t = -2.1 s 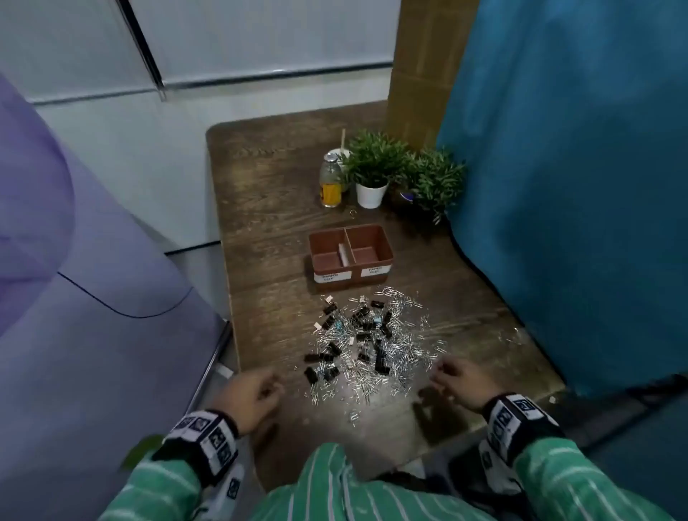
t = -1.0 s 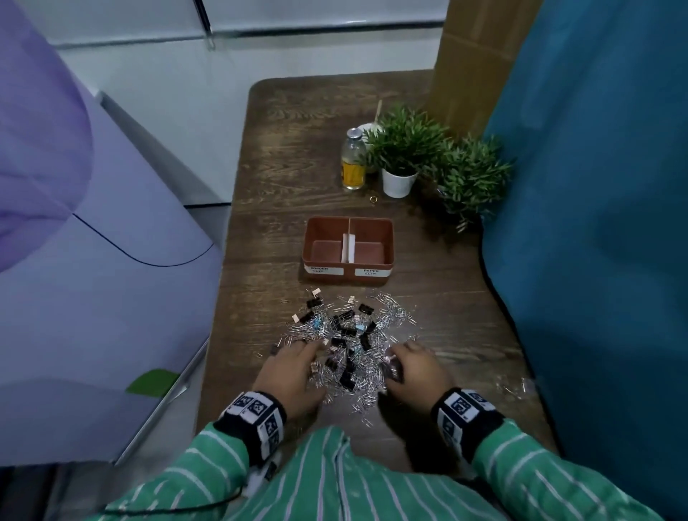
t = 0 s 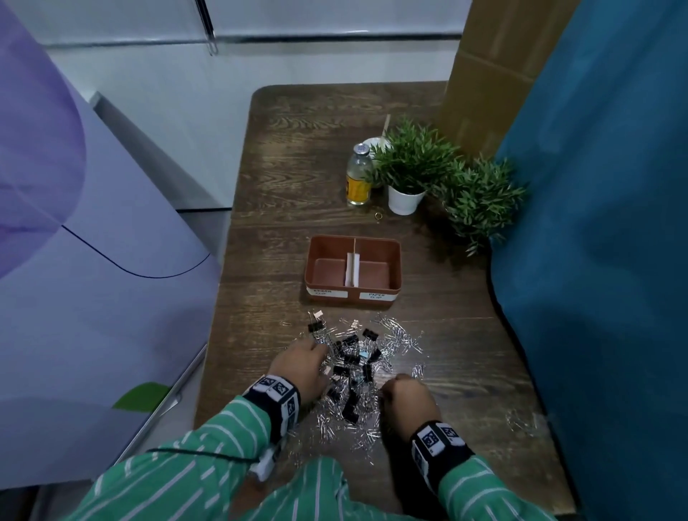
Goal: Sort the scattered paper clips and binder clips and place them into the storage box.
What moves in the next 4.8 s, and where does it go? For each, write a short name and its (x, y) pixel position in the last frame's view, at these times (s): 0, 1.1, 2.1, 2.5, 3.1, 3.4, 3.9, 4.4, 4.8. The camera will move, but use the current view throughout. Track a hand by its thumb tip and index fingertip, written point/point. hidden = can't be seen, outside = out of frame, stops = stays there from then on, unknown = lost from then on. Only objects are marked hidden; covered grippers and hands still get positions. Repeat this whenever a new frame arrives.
brown two-compartment storage box: (354, 270) (354, 270) (354, 270) (354, 270) (354, 270) (354, 268) (314, 281) (294, 302) (296, 309)
bunch of silver paper clips: hidden (376, 359) (382, 315) (382, 245) (382, 249) (328, 287) stops
left hand: (328, 373)/(326, 351) (327, 363)/(335, 346) (340, 328)/(342, 326) (375, 265)/(378, 260) (375, 266)/(377, 264) (336, 284)/(332, 279) (294, 305)/(291, 311) (273, 332)/(272, 338) (269, 343)/(277, 346)
right hand: (388, 396)/(384, 397) (376, 374)/(378, 365) (388, 331)/(388, 325) (389, 263)/(391, 258) (387, 272)/(383, 265) (405, 329)/(409, 308) (354, 426)/(376, 364) (372, 425)/(366, 411) (376, 408)/(372, 409)

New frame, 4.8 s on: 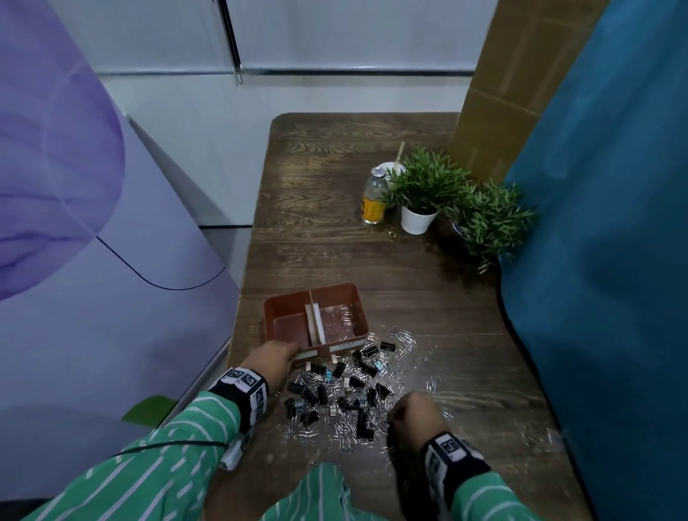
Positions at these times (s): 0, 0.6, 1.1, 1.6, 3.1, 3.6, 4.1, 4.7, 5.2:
bunch of silver paper clips: (394, 414) (339, 312) (343, 320) (343, 320) (343, 320) hidden hidden hidden hidden
bunch of silver paper clips: hidden hidden hidden hidden (400, 400) (340, 304) (340, 316) hidden hidden
left hand: (291, 352)/(298, 355) (308, 348)/(301, 356) stops
right hand: (394, 419)/(390, 420) (341, 315)/(339, 312) (392, 360)/(399, 337) (412, 468)/(403, 436) (398, 415)/(399, 416) (343, 309)/(343, 308) (363, 316)/(357, 304) (419, 375)/(419, 342) (370, 432)/(387, 388)

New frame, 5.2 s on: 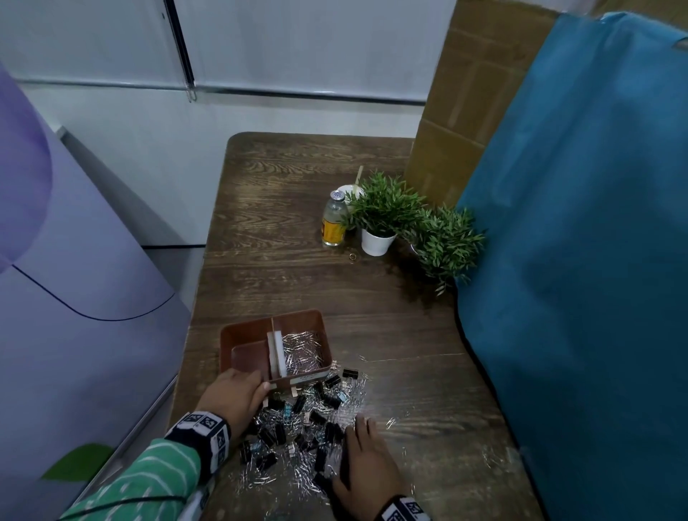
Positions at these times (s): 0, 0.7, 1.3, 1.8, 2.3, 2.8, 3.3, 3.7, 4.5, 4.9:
small light blue binder clip: hidden hidden hidden hidden hidden hidden hidden hidden (335, 343) (311, 333)
bunch of silver paper clips: hidden (353, 439) (349, 364) (297, 341) (298, 352) hidden hidden hidden hidden hidden
right hand: (333, 472)/(350, 421) (355, 450)/(352, 448) (350, 373)/(349, 367) (303, 343)/(302, 332) (378, 395)/(373, 370) (371, 484)/(373, 466) (351, 431)/(347, 378) (351, 424)/(347, 397) (344, 360)/(341, 357) (320, 348)/(315, 344)

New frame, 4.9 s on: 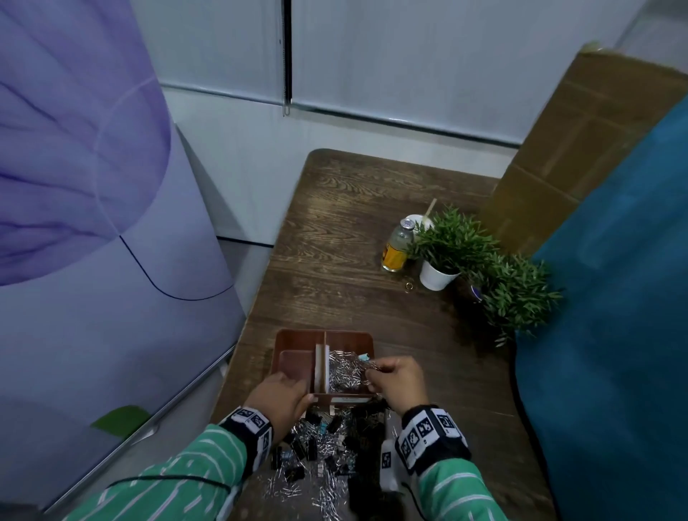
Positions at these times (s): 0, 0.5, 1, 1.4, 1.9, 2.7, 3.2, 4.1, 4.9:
small light blue binder clip: (363, 358) (401, 454) (387, 437) (387, 435) (388, 434) hidden hidden (429, 419) (429, 419)
black binder clip: (389, 406) (389, 406) (389, 406) (389, 406) (389, 406) (392, 410) (405, 409) (429, 406) (429, 406)
bunch of silver paper clips: hidden hidden (401, 419) (352, 361) (345, 372) hidden hidden hidden hidden
right hand: (369, 374)/(365, 369) (397, 482)/(398, 480) (404, 430)/(400, 423) (356, 367)/(354, 353) (389, 438)/(389, 431) (384, 413)/(382, 407) (412, 406)/(409, 394) (391, 512)/(387, 486) (388, 437)/(387, 444)

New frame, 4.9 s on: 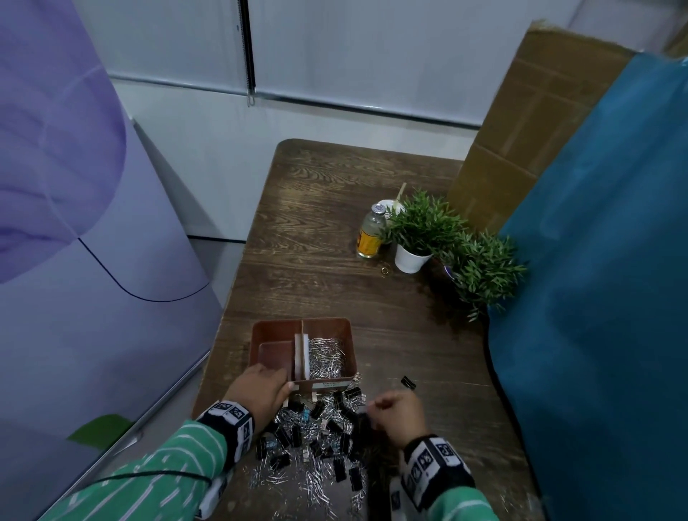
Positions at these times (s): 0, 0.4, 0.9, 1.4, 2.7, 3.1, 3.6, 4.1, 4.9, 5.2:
bunch of silver paper clips: (367, 407) (326, 343) (327, 357) hidden hidden hidden hidden hidden hidden hidden
bunch of silver paper clips: hidden hidden hidden hidden hidden hidden hidden (379, 451) (359, 347) (329, 345)
right hand: (370, 416)/(369, 422) (330, 348)/(328, 338) (401, 416)/(404, 407) outside/(387, 491) (385, 456)/(387, 445) (369, 479)/(376, 432) (360, 481)/(369, 416) (377, 464)/(377, 458) (360, 354)/(358, 351) (331, 348)/(329, 346)

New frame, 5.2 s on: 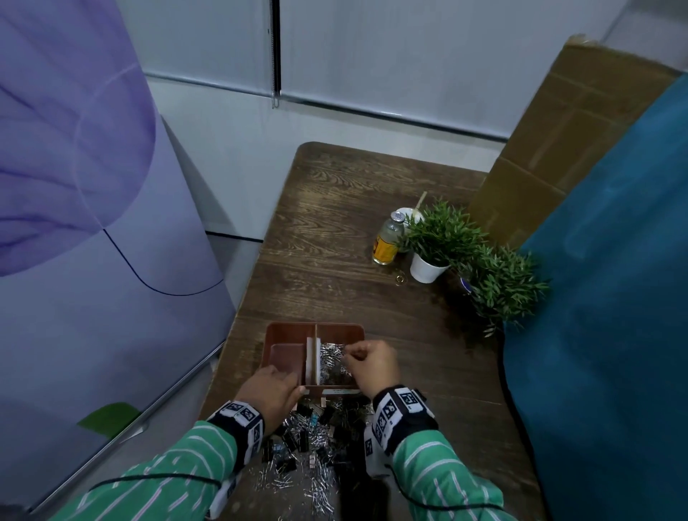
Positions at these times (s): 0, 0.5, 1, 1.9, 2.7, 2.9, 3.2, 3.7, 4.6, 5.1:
black binder clip: hidden (364, 400) (356, 415) hidden hidden (416, 387) stops
right hand: (344, 355)/(342, 352) (359, 409)/(370, 390) (353, 419)/(346, 407) (390, 405)/(389, 396) (401, 395)/(403, 390) (375, 407)/(372, 394) (364, 428)/(360, 421) (367, 405)/(368, 379) (361, 424)/(351, 392) (397, 441)/(377, 410)

